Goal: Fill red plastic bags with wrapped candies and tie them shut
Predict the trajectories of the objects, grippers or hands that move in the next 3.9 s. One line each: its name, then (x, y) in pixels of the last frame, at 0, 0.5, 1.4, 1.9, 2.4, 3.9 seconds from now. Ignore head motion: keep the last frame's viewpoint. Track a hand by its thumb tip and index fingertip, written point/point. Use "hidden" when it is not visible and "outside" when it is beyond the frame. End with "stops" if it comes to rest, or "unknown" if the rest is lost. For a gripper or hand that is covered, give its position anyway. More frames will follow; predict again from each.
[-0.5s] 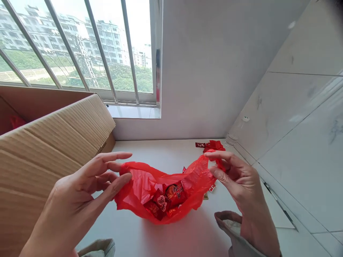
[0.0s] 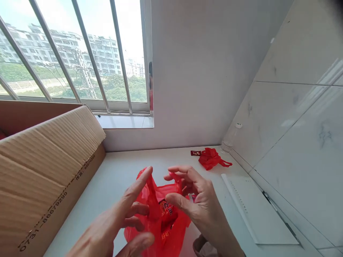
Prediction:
red plastic bag filled with candies: (161, 218) (151, 225) (164, 211) (168, 233) (153, 232) (160, 216)
right hand: (168, 195)/(168, 172) (169, 196)/(177, 169) (208, 165)/(209, 169) (157, 232)/(156, 215) (167, 214)/(168, 224) (170, 184)/(171, 186)

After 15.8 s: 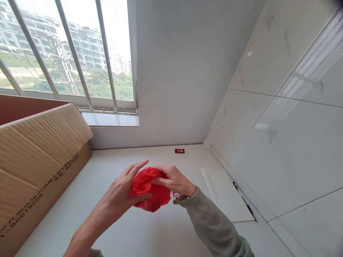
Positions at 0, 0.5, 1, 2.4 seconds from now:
crumpled empty red plastic bag: (150, 189) (130, 191) (107, 194) (129, 182)
flat dark red wrapped candy: (180, 151) (179, 152) (183, 175) hidden
right hand: (151, 180)/(148, 181) (175, 157)/(175, 153) (160, 199)/(158, 182) (166, 170)/(161, 177)

